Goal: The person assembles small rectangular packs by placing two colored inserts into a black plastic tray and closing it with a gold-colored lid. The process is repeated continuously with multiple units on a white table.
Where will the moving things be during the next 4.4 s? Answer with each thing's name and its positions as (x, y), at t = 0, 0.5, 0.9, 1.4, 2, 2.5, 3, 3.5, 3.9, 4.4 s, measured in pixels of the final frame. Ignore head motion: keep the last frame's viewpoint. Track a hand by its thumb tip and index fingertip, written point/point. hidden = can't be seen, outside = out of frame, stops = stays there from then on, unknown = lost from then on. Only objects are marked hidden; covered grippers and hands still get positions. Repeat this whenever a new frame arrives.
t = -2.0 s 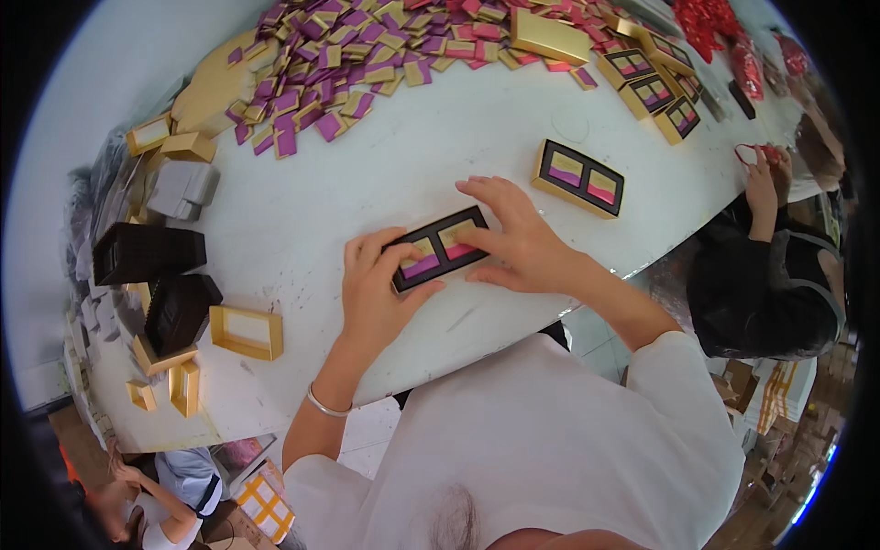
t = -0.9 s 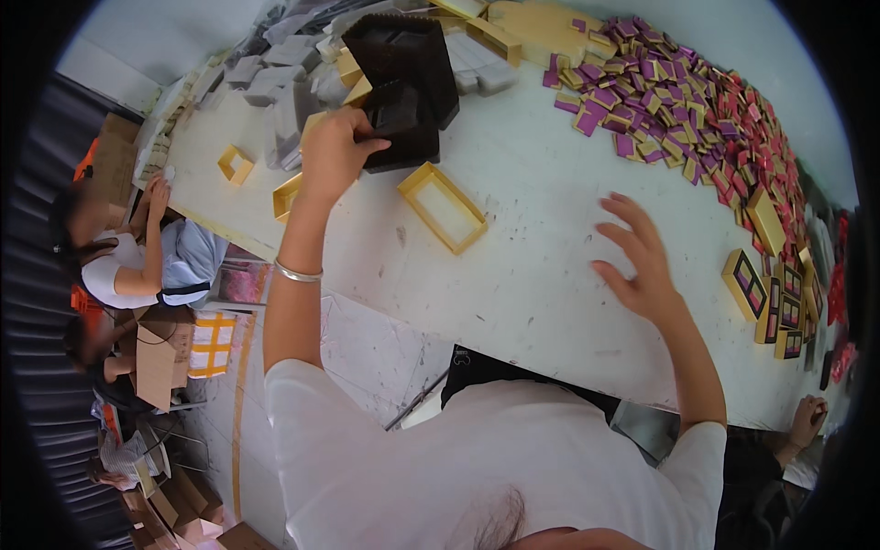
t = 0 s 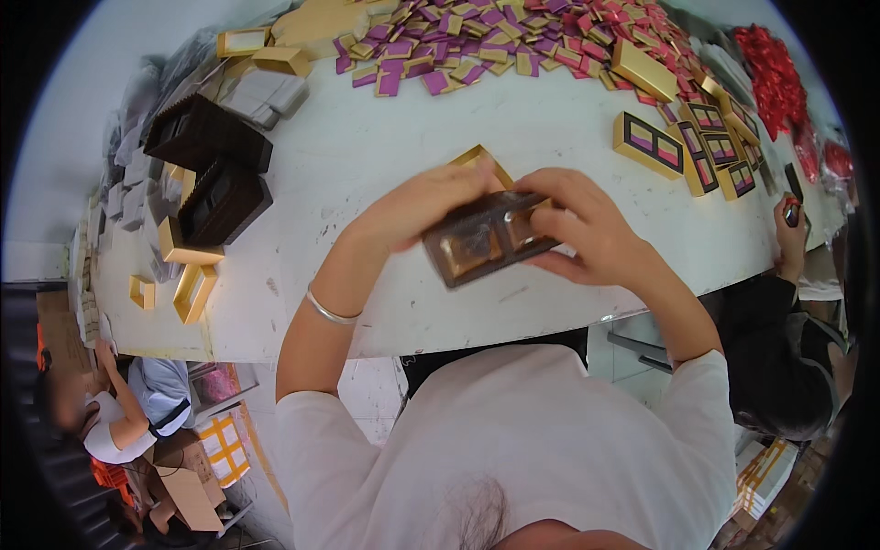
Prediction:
gold box base: (481, 176) (519, 210) (512, 224) (507, 233) (511, 219) (504, 213) (499, 214) (507, 222) (507, 219) (501, 215)
black plastic tray: (491, 236) (539, 208) (513, 220) (507, 231) (512, 217) (504, 210) (499, 213) (507, 221) (507, 217) (502, 213)
purple and gold insert: hidden hidden hidden hidden hidden (491, 87) (492, 204) (486, 230) (486, 222) (481, 215)
left hand: (491, 166)/(502, 193) (475, 249)/(481, 184) (479, 259)/(478, 190) (511, 267)/(516, 199) (504, 248)/(504, 192) (483, 241)/(452, 168) (477, 189)/(491, 161) (486, 265)/(486, 206) (474, 255)/(481, 227) (469, 252)/(475, 224)
right hand: (525, 262)/(520, 213) (561, 232)/(544, 192) (566, 228)/(535, 185) (564, 242)/(535, 226) (464, 102)/(455, 81) (506, 78)/(494, 64) (515, 226)/(504, 201) (494, 248)/(500, 239) (541, 125)/(544, 118) (573, 59)/(565, 55)

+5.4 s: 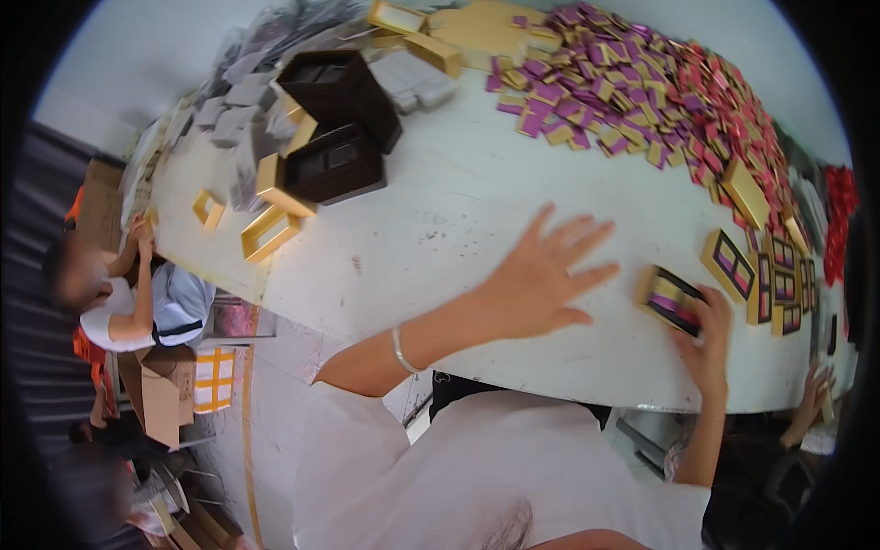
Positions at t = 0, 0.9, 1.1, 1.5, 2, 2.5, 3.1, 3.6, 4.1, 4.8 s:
gold box base: (670, 298) (743, 306) stops
gold box base: (271, 232) (283, 241) (352, 289) (466, 294) (476, 320) (569, 303) (578, 308) (574, 310) (604, 302) (624, 298)
short stack of black trays: (334, 165) (334, 165) (341, 159) (402, 157) (583, 188) (607, 198) stops
black plastic tray: (675, 300) (743, 305) stops
black plastic tray: hidden hidden (328, 153) (389, 148) (590, 166) (608, 312) (583, 308) (581, 309) (610, 300) (627, 296)
purple and gold insert: (664, 294) (730, 300) stops
pink and gold insert: (690, 311) (749, 313) stops
purple and gold insert: hidden hidden hidden hidden hidden hidden hidden hidden (661, 153) (608, 298)
left hand: (582, 305)/(608, 268) (289, 253)/(266, 226) (366, 313)/(334, 263) (437, 277)/(407, 210) (466, 317)/(491, 246) (541, 333)/(557, 252) (542, 333)/(579, 275) (537, 333)/(575, 280) (568, 329)/(591, 262) (585, 326)/(598, 274)
right hand: (677, 334)/(692, 304) (491, 212)/(469, 180) (374, 163)/(368, 153) (459, 149)/(449, 157) (624, 192)/(628, 179) (627, 280)/(624, 281) (609, 344)/(607, 320) (605, 352)/(603, 315) (658, 154)/(658, 134) (605, 322)/(601, 303)

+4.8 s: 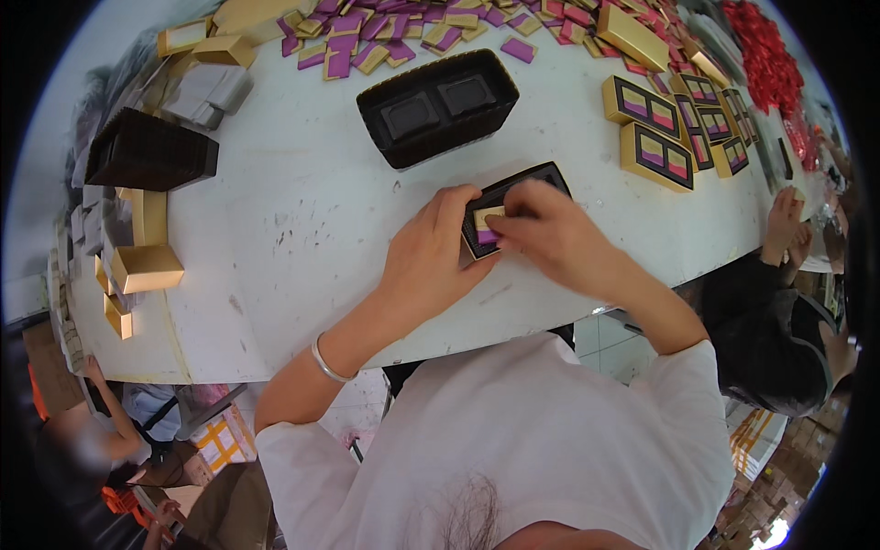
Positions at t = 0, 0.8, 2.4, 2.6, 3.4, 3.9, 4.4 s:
gold box base: (514, 212) (513, 213) (635, 163) (640, 159) stops
gold box base: (147, 268) (147, 268) (147, 268) (147, 268) (238, 273) (402, 287) (467, 249)
black plastic tray: (514, 210) (517, 209) (642, 162) (646, 158) stops
black plastic tray: (437, 103) (437, 103) (437, 103) (437, 103) (439, 105) (565, 35) (528, 249)
purple and gold insert: (490, 224) (490, 225) (631, 156) (632, 150) stops
pink and gold insert: hidden (579, 34) hidden (662, 167) stops
left hand: (490, 256)/(474, 195) (483, 259)/(484, 210) (342, 185)/(318, 165) (131, 136)/(86, 134) (250, 264)/(211, 227) (448, 339)/(401, 241) (436, 287)/(432, 214)
right hand: (509, 243)/(492, 227) (572, 40)/(582, 32) (650, 187)/(660, 160) (643, 167)/(654, 138) (500, 129)/(481, 114) (570, 120)/(559, 94) (519, 226)/(522, 217)

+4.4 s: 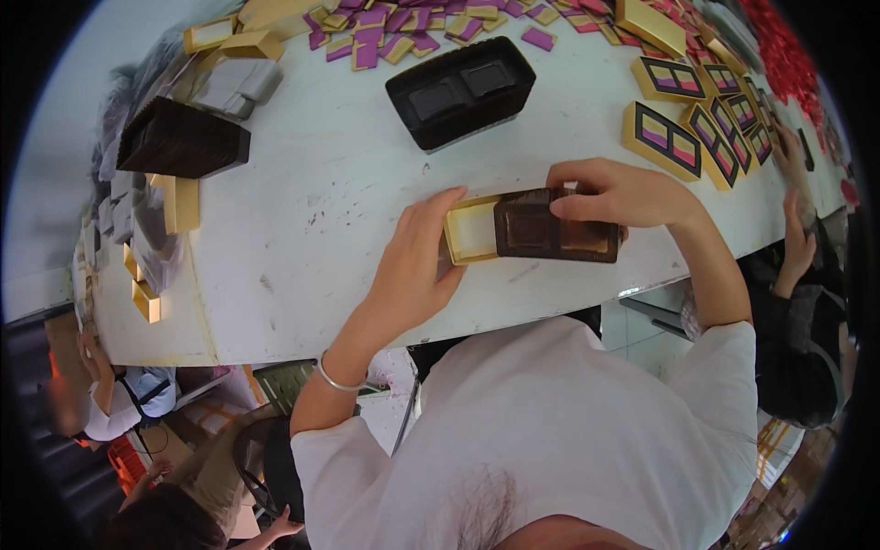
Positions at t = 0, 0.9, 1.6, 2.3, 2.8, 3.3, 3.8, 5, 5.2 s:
gold box base: (498, 230) (525, 221) (555, 195) (548, 189) (554, 199) (536, 179) (532, 181) (534, 198) (616, 205)
black plastic tray: (557, 227) (526, 218) (557, 194) (549, 187) (554, 197) (537, 177) (532, 180) (536, 196) (617, 204)
purple and gold insert: (538, 39) (538, 39) (548, 29) (552, 190) (525, 204) (508, 180) (508, 187) (510, 202) (598, 200)
pink and gold insert: hidden hidden hidden hidden hidden (594, 24) (587, 41) (562, 188) (641, 202)
left hand: (467, 266)/(463, 193) (492, 260)/(509, 194) (530, 235)/(528, 154) (533, 238)/(516, 156) (522, 236)/(516, 165) (511, 228)/(532, 178) (512, 219)/(511, 179) (512, 243)/(508, 190) (489, 238)/(468, 182)
right hand: (548, 205)/(551, 198) (566, 221)/(560, 199) (551, 41)/(548, 24) (552, 201)/(549, 175) (516, 227)/(527, 211) (592, 35)/(601, 28) (589, 44)/(590, 40) (552, 222)/(565, 200) (624, 239)/(642, 213)

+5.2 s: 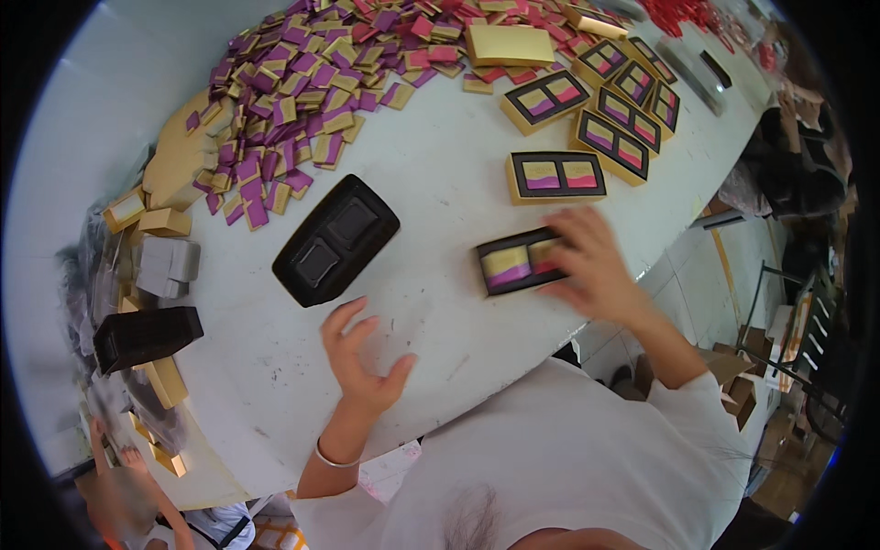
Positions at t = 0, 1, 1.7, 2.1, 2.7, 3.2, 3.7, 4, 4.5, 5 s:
gold box base: (527, 260) (547, 175) stops
gold box base: (165, 382) (165, 382) (345, 362) (366, 357) (375, 371) (354, 352) (350, 357) (345, 356) (354, 359) (368, 335)
black plastic tray: (527, 260) (552, 170) stops
black plastic tray: (335, 239) (333, 227) (322, 232) (417, 346) (377, 368) (354, 351) (349, 357) (345, 354) (353, 358) (367, 333)
purple and gold insert: (506, 265) (542, 162) stops
pink and gold insert: (546, 254) (580, 158) stops
left hand: (416, 350)/(376, 317) (147, 387)/(128, 391) (360, 400)/(341, 396) (369, 378)/(325, 329) (362, 385)/(339, 347) (354, 373)/(323, 334) (355, 374)/(332, 334) (352, 378)/(328, 333) (372, 380)/(347, 338) (380, 366)/(329, 312)
right hand: (546, 287)/(553, 258) (387, 211)/(375, 211) (379, 220)/(375, 211) (407, 313)/(414, 305) (409, 396)/(376, 360) (390, 356)/(356, 341) (401, 360)/(371, 353) (400, 335)/(374, 339) (403, 359)/(375, 340) (307, 153)/(294, 147)

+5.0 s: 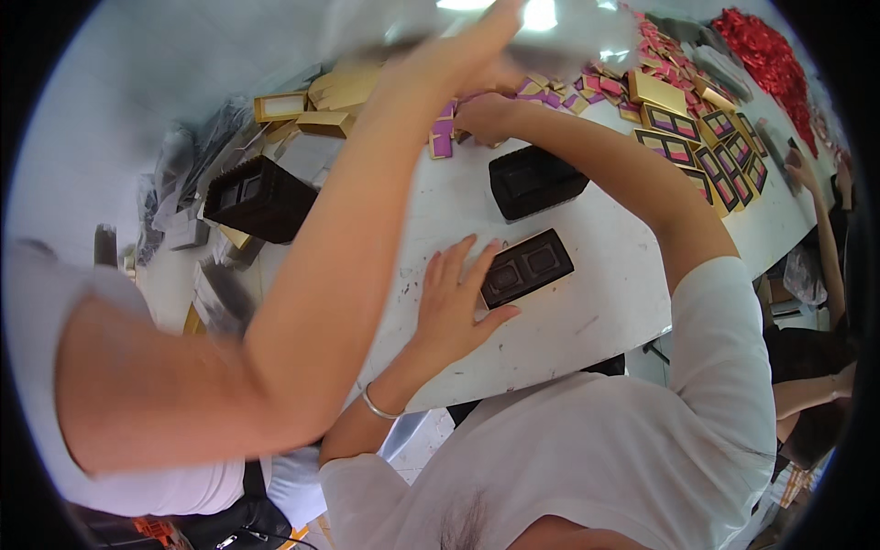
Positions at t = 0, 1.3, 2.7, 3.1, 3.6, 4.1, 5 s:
gold box base: (524, 271) (568, 267) (558, 282) (561, 278) (561, 275) (561, 274) (615, 308)
black plastic tray: (524, 269) (568, 266) (559, 281) (562, 277) (561, 273) (561, 273) (615, 307)
purple and gold insert: hidden (570, 288) (543, 283) (542, 283) (541, 280) (544, 280) (599, 310)
pink and gold insert: hidden hidden hidden (595, 81) (628, 101) (597, 256) (632, 305)
left hand: (517, 308)/(499, 239) (551, 298)/(552, 245) (535, 313)/(530, 282) (537, 311)/(529, 277) (537, 311)/(528, 274) (539, 310)/(534, 273) (575, 355)/(592, 299)
right hand: (487, 122)/(475, 113) (588, 286)/(566, 271) (577, 228)/(574, 228) (608, 88)/(606, 88) (627, 103)/(621, 89) (600, 283)/(599, 256) (627, 333)/(639, 297)

